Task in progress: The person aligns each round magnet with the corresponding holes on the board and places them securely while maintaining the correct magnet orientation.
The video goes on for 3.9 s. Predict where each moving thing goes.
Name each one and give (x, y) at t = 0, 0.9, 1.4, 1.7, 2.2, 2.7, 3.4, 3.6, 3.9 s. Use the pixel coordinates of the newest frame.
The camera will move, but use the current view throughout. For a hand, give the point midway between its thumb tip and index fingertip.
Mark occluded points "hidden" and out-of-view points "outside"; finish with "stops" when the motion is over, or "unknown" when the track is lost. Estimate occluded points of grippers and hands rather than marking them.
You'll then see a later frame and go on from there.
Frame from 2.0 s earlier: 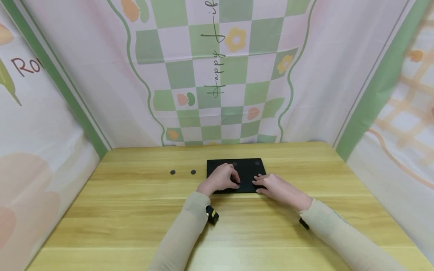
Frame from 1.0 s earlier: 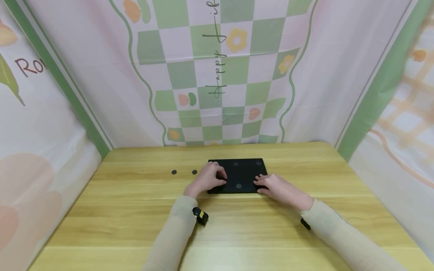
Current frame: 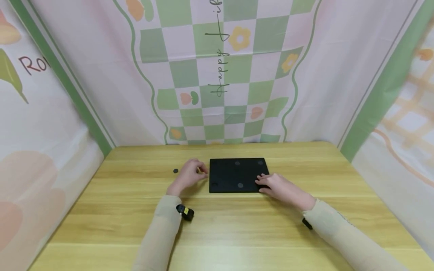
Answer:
left hand: (216, 175) (210, 172) stops

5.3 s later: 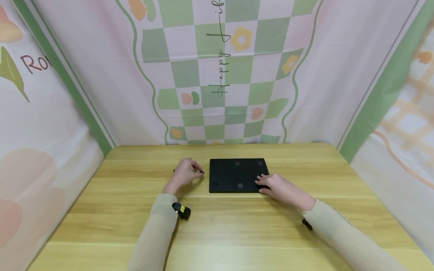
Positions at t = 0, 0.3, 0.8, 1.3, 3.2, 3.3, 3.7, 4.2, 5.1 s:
small round dark magnet: (201, 172) (204, 173) (206, 174) (209, 176) (214, 183) stops
left hand: (212, 173) (214, 174) (217, 176) (220, 178) (226, 184) stops

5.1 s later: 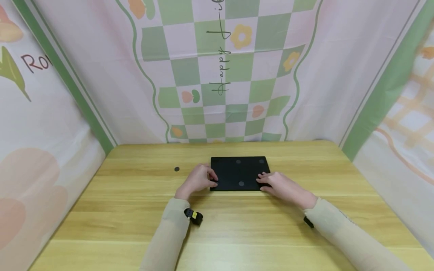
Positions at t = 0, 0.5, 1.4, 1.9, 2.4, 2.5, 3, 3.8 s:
left hand: (227, 183) (222, 179) (203, 169) (193, 169) (188, 168) stops

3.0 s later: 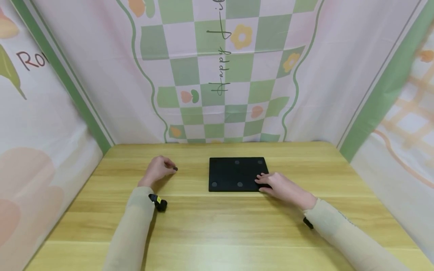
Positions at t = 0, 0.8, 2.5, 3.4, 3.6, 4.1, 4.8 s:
small round dark magnet: (176, 169) (176, 169) (184, 166) (192, 164) (193, 164) (196, 163) (200, 162)
left hand: (184, 169) (185, 170) (193, 168) (201, 166) (202, 166) (205, 165) (209, 164)

